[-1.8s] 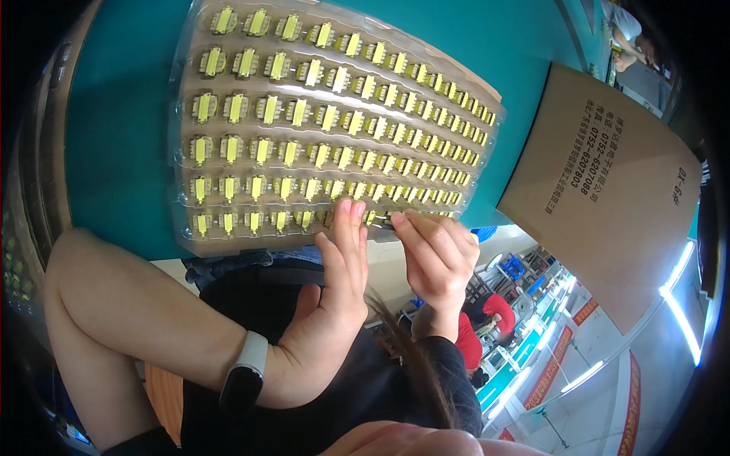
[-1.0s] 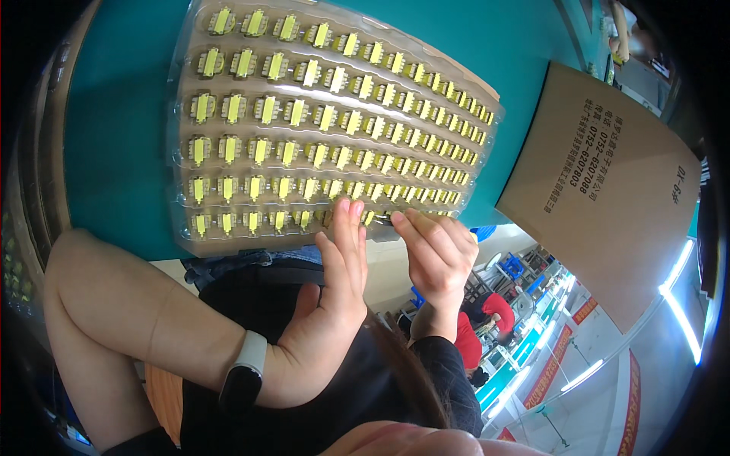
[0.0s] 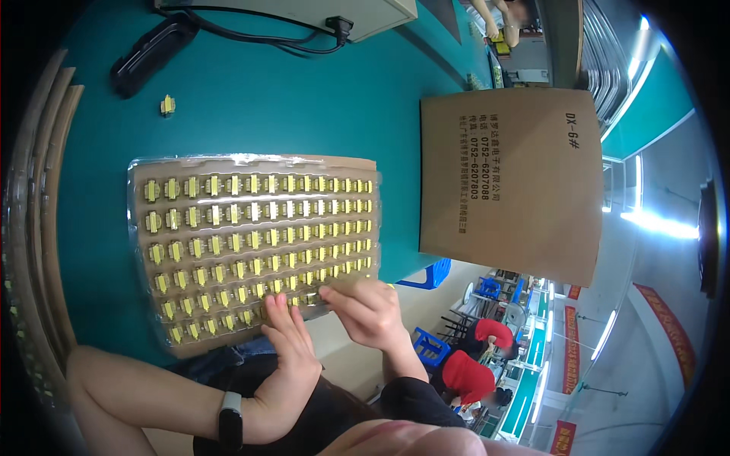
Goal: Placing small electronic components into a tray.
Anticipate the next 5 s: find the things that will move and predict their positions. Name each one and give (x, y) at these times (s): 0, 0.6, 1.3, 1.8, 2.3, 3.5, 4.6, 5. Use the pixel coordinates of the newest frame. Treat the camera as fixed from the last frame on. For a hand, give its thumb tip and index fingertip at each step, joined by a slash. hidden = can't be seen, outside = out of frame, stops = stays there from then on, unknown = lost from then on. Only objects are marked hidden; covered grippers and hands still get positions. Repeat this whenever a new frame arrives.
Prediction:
metal tweezers with yellow-wrapped handle: (333, 292) (341, 267) (335, 263) (333, 262) (332, 261) (333, 259) (334, 258) (347, 260)
right hand: (333, 303)/(322, 288) (335, 264)/(341, 246) (331, 258)/(337, 240) (331, 258)/(335, 240) (330, 258)/(334, 240) (331, 258)/(335, 237) (331, 257)/(335, 236) (344, 257)/(354, 232)

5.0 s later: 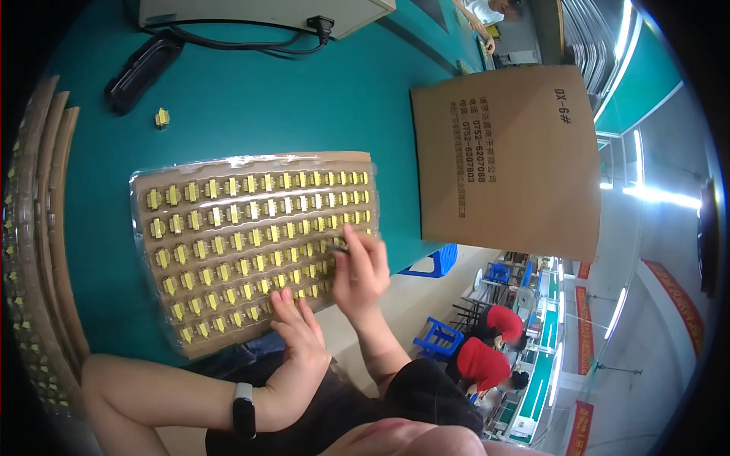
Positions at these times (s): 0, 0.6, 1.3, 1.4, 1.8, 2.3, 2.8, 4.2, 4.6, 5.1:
metal tweezers with yellow-wrapped handle: (346, 253) (391, 285) (397, 195) (397, 181) (399, 126) (389, 123) (413, 149) (374, 118) stops
left hand: (294, 332)/(291, 298) (282, 311)/(294, 296) (289, 318)/(288, 292) stops
right hand: (343, 251)/(350, 225) (360, 290)/(375, 258) (407, 226)/(410, 202) (406, 188)/(411, 161) (413, 99)/(391, 91) (396, 102)/(375, 120) (440, 127)/(398, 140) (361, 109)/(351, 116) (359, 108)/(349, 113) (358, 108)/(348, 109)

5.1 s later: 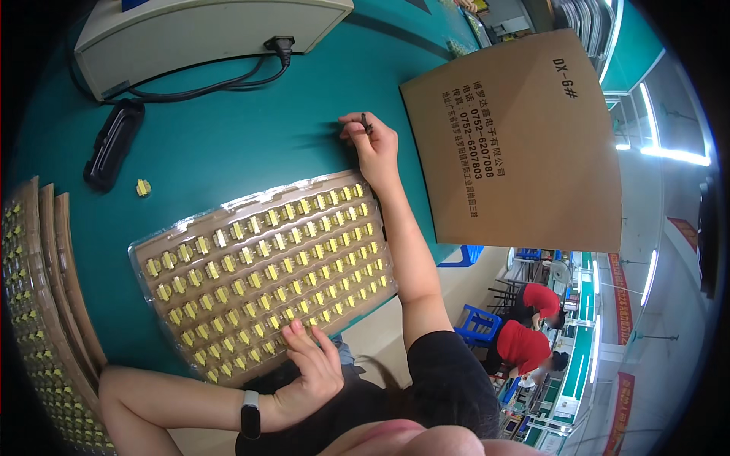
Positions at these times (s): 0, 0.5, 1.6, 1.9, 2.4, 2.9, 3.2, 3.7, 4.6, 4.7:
metal tweezers with yellow-wrapped handle: (365, 124) (368, 125) (313, 183) (299, 205) (303, 195) (297, 210) (296, 209) (297, 212) (294, 222) (295, 227)
right hand: (348, 119)/(340, 120) (350, 120)/(339, 120) (318, 190)/(311, 162) (304, 213)/(293, 196) (308, 209)/(295, 188) (302, 216)/(294, 203) (300, 215)/(292, 202) (303, 216)/(295, 205) (303, 230)/(291, 214) (303, 233)/(291, 218)

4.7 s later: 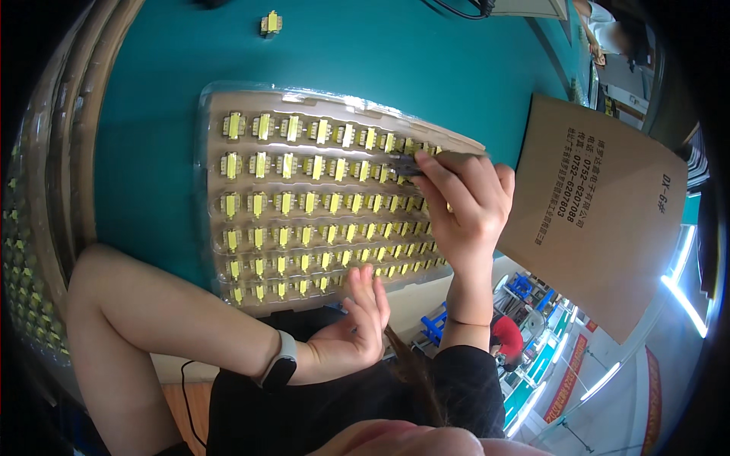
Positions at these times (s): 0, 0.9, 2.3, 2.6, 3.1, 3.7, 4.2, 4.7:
metal tweezers with yellow-wrapped handle: (417, 166) (411, 175) (415, 175) (415, 176) (417, 178) (401, 202) (401, 203) (413, 203)
right hand: (418, 177)/(423, 156) (410, 188)/(414, 166) (418, 184)/(423, 168) (418, 183)/(424, 168) (421, 187)/(425, 172) (406, 215)/(409, 197) (406, 214)/(407, 196) (415, 212)/(417, 198)

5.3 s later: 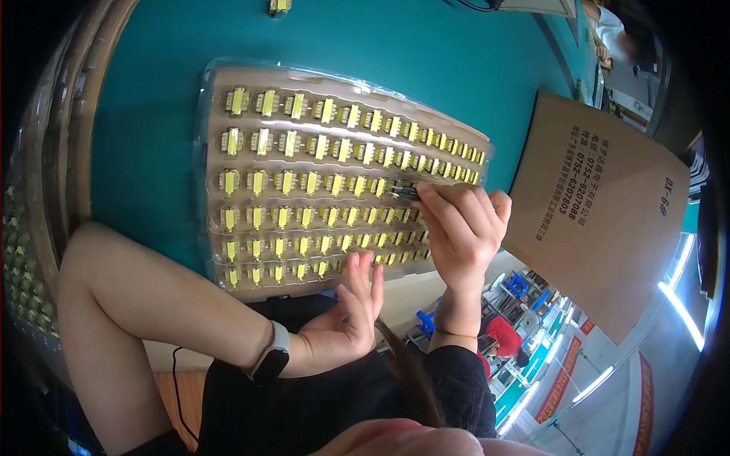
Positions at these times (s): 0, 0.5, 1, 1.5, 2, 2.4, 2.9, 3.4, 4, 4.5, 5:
metal tweezers with yellow-wrapped handle: (416, 194) (402, 214) (392, 218) (401, 218) (399, 221) (399, 222) (399, 219) (403, 218) (402, 230) (386, 241) (395, 241)
left hand: (353, 283)/(374, 260) (353, 284)/(373, 261) (352, 282)/(373, 262) (352, 282)/(372, 260) (350, 280)/(366, 259) (349, 279)/(367, 259) (352, 277)/(371, 259) (350, 277)/(370, 256) (342, 299)/(367, 267) (341, 300)/(362, 271) (334, 296)/(363, 270)
right hand: (419, 202)/(423, 188) (406, 222)/(410, 205) (400, 232)/(399, 211) (408, 227)/(409, 211) (404, 231)/(405, 215) (402, 234)/(405, 216) (403, 232)/(406, 213) (408, 230)/(408, 212) (403, 240)/(407, 222) (387, 251)/(389, 235) (396, 247)/(400, 234)

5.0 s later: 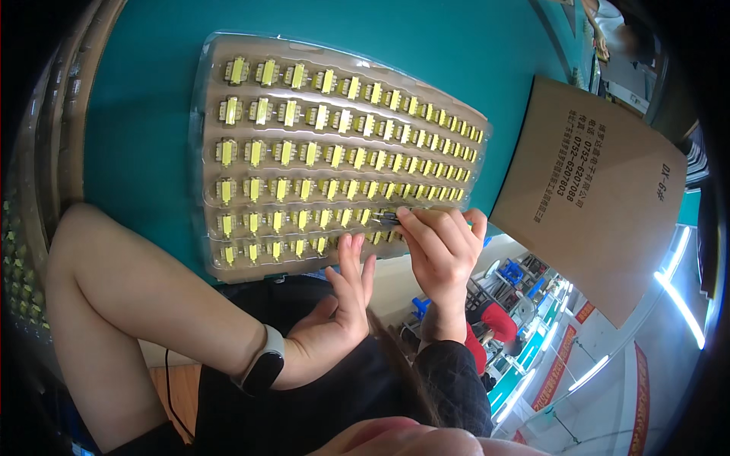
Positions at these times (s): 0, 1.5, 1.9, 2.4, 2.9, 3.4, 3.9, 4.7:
metal tweezers with yellow-wrapped handle: (398, 219) (392, 237) (387, 241) (396, 240) (395, 239) (395, 243) (382, 243) (379, 244)
left hand: (335, 277)/(365, 250) (334, 295)/(353, 258) (332, 290)/(355, 259) (332, 287)/(356, 258) (335, 285)/(357, 258) (332, 292)/(348, 260) (329, 292)/(338, 260) (330, 291)/(336, 258)
right hand: (399, 226)/(403, 211) (392, 247)/(396, 230) (385, 252)/(389, 234) (395, 249)/(401, 235) (395, 246)/(399, 232) (394, 251)/(399, 237) (381, 252)/(384, 236) (380, 252)/(382, 237)

